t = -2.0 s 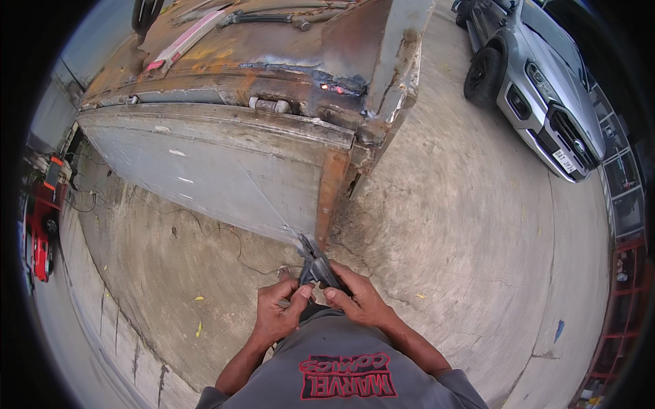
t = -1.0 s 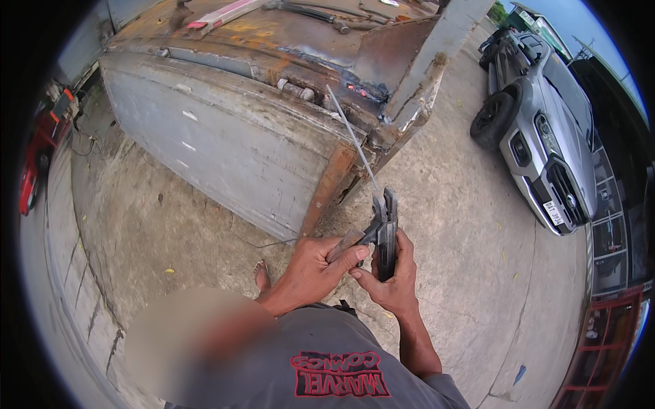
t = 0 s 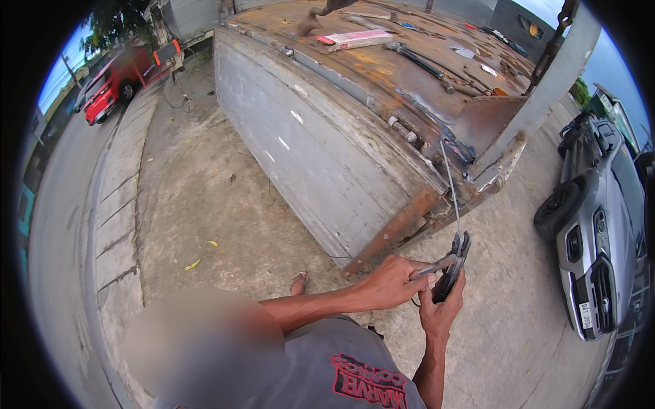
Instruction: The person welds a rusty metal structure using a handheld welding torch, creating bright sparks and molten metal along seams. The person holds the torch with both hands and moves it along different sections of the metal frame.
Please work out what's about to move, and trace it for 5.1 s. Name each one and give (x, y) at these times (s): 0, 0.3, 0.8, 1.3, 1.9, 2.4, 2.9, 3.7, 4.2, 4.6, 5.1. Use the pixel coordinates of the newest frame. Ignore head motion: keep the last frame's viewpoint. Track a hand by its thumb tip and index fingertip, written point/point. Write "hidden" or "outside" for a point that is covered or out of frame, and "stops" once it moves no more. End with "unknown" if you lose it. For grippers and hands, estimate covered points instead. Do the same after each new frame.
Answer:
black electrode holder with welding rod: (452, 266) (451, 265) (449, 261) (451, 260) (455, 253) (453, 245) stops
flat metal chisel: (432, 268) (432, 265) (424, 265) (420, 267) (425, 262) (421, 253) (422, 252) (423, 257) stops
left hand: (436, 277)/(429, 279) (433, 277)/(417, 284) (426, 275)/(409, 279) (423, 278)/(421, 271) (429, 273)/(423, 274) (425, 266)/(418, 270) (427, 263)/(419, 267) (428, 269)/(427, 263) (429, 265)/(423, 266) (429, 267)/(427, 255) (429, 268)/(421, 266)
right hand: (420, 282)/(458, 260) (419, 281)/(456, 262) (421, 276)/(454, 258) (419, 277)/(453, 259) (425, 270)/(461, 251) (421, 264)/(454, 246) stops

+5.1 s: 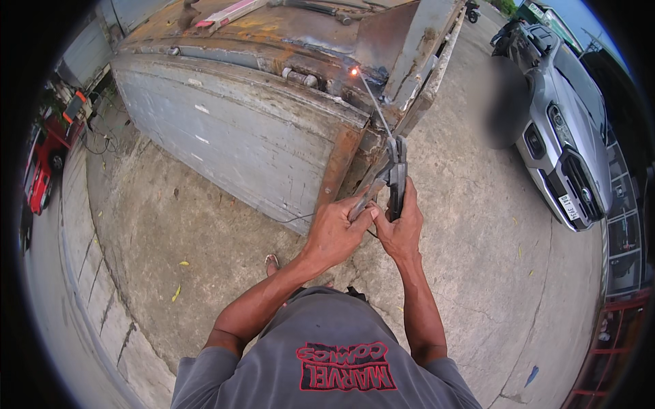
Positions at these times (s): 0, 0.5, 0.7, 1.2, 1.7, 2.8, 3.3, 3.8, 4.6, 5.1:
left hand: (374, 210)/(366, 211) (369, 208)/(367, 206) (369, 206)/(368, 204) (374, 215)/(367, 200) (369, 215)/(364, 203) (379, 217)/(368, 196) (375, 210)/(371, 210) (376, 210)/(370, 203) (374, 212)/(367, 194) (371, 206)/(368, 194)
right hand: (368, 205)/(401, 177) (366, 202)/(398, 174) (366, 202)/(398, 174) (368, 206)/(403, 178) (366, 203)/(399, 173) (373, 203)/(406, 173) (371, 199)/(401, 168) (370, 199)/(401, 169) (367, 199)/(398, 167) (366, 197)/(396, 164)

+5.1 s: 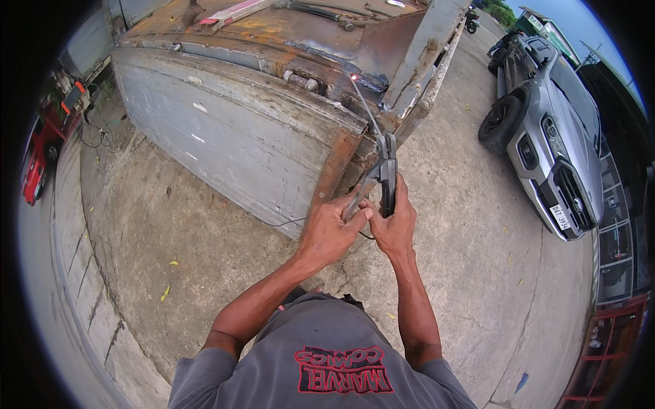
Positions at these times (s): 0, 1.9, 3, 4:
left hand: (367, 212)/(363, 199) (368, 217)/(365, 213) (369, 214)/(364, 212) (373, 221)/(363, 199)

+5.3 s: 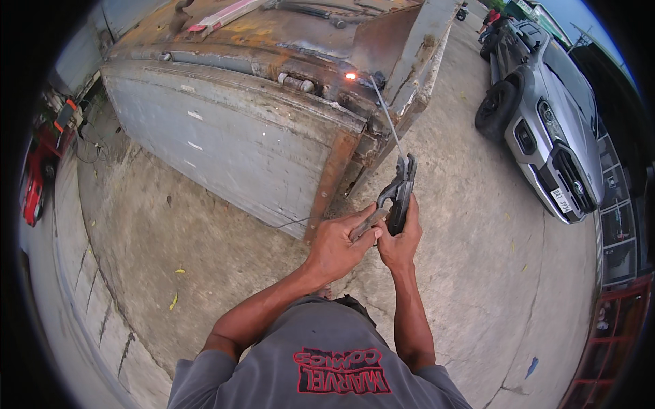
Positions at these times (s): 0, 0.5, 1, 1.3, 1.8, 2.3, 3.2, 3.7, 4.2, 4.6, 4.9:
black electrode holder with welding rod: (401, 192) (349, 228) (261, 240) (261, 235) (298, 218) (293, 212) (264, 153) (275, 156) (274, 150) stops
flat metal chisel: (366, 224) (294, 237) (217, 236) (217, 229) (249, 204) (252, 182) (249, 130) (253, 126) (256, 128) stops
left hand: (376, 233)/(369, 209) (315, 245)/(318, 241) (231, 249)/(237, 250) (234, 244)/(239, 245) (268, 221)/(272, 225) (252, 196)/(260, 198) (239, 139)/(240, 140) (245, 135)/(244, 136) (249, 133)/(250, 136) stops
right hand: (370, 215)/(405, 187) (313, 245)/(354, 222) (232, 258)/(272, 236) (235, 253)/(274, 227) (264, 236)/(308, 209) (256, 207)/(304, 208) (239, 146)/(272, 154) (246, 144)/(285, 161) (249, 143)/(277, 152) stops

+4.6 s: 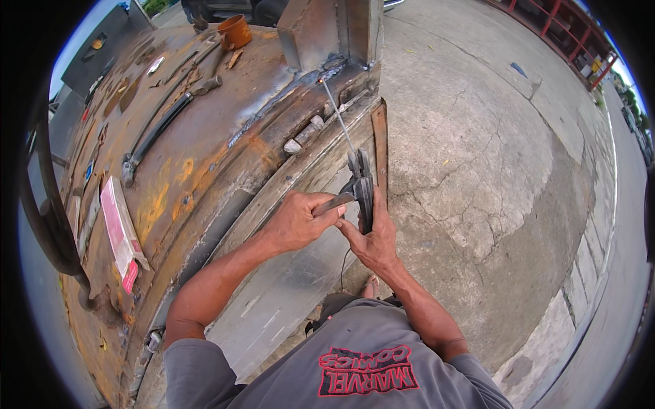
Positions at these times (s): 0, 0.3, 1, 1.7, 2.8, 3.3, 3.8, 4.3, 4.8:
left hand: (340, 211)/(332, 216) (339, 210)/(331, 215) (345, 213)/(334, 218) (342, 212)/(334, 217) (345, 212)/(343, 209) (343, 213)/(337, 215) (342, 213)/(340, 209) (340, 222)/(346, 206) (341, 217)/(339, 208)

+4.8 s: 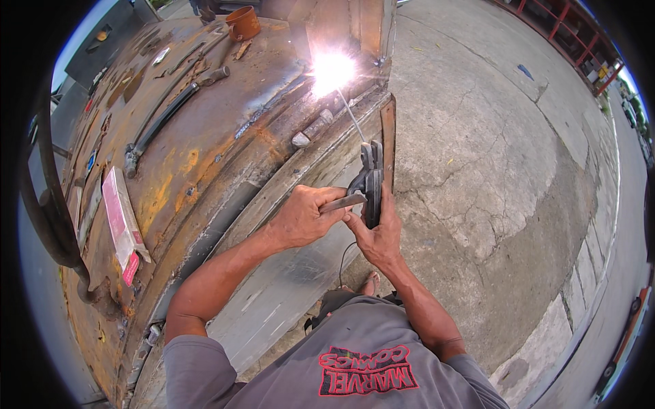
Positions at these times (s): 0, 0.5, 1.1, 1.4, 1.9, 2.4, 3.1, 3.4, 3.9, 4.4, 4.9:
flat metal chisel: (342, 202) (343, 212) (342, 210) (342, 208) (344, 217) (341, 215) stops
left hand: (348, 212)/(346, 203) (358, 224)/(359, 200) (356, 227)/(357, 195) (356, 223)/(353, 202) (358, 236)/(363, 188) (355, 229)/(358, 196) (358, 228)/(356, 200) (356, 230)/(355, 202) (357, 228)/(354, 198) (355, 226)/(351, 200) (357, 230)/(354, 190)

